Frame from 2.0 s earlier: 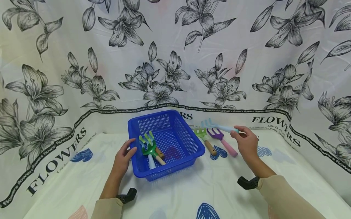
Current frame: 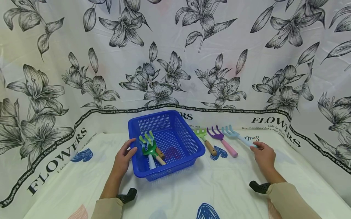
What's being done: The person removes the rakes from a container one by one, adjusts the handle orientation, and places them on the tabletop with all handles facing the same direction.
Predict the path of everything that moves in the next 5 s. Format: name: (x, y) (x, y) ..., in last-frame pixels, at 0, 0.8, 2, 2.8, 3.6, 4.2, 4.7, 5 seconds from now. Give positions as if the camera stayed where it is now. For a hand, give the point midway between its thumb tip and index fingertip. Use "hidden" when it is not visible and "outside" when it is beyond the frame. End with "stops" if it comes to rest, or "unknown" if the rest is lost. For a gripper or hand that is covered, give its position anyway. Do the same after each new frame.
right hand: (250, 145) (249, 153) (225, 137) (202, 133) (176, 135) (163, 138) (154, 143) (153, 150)

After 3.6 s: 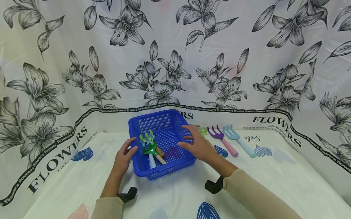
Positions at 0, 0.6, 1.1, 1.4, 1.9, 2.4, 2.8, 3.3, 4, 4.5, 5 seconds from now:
dark green rake with pale wooden handle: (155, 153) (155, 153) (155, 153) (155, 153) (155, 153) (155, 153) (155, 152) (155, 149) (157, 147) (162, 142) (181, 131)
right hand: (176, 135) (164, 137) (155, 142) (153, 149) (153, 156) (153, 158) (154, 158) (155, 151) (162, 142) (170, 135) (191, 126)

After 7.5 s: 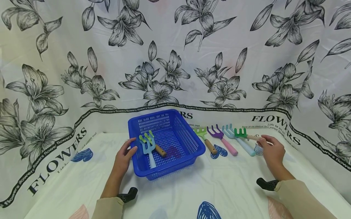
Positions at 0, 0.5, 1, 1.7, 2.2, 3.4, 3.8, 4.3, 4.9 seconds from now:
dark green rake with pale wooden handle: (248, 137) (253, 139) (253, 140) (253, 142) stops
right hand: (260, 137) (264, 140) (264, 145) (264, 152) (263, 148) (230, 136) (218, 134) (204, 131) (190, 131)

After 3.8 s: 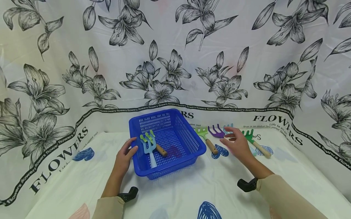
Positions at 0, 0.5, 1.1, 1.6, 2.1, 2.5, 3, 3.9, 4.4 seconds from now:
right hand: (219, 134) (205, 131) (190, 130) (179, 133) (170, 136) (163, 140) (155, 141) (151, 144) (148, 152)

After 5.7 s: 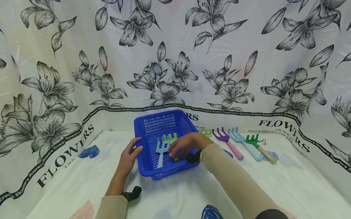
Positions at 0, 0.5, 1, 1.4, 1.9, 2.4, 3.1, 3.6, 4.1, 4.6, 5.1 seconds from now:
lime green rake with brown wooden handle: (173, 145) (175, 145) (176, 142) (181, 139) (184, 137) (192, 126) (215, 123) (233, 129) (249, 134) (265, 137) (277, 140)
right hand: (165, 156) (166, 161) (170, 148) (176, 137) (184, 133) (199, 125) (227, 125) (243, 131) (261, 135) (277, 140) (290, 143)

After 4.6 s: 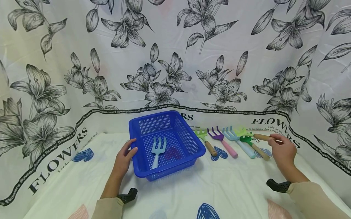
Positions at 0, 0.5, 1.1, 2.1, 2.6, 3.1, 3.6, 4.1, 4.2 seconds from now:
lime green rake with brown wooden handle: (254, 136) (265, 138) (270, 143) (268, 150) (266, 149) stops
right hand: (269, 137) (282, 140) (286, 148) (281, 161) (277, 153) (258, 140) (238, 133) (218, 129) (214, 129)

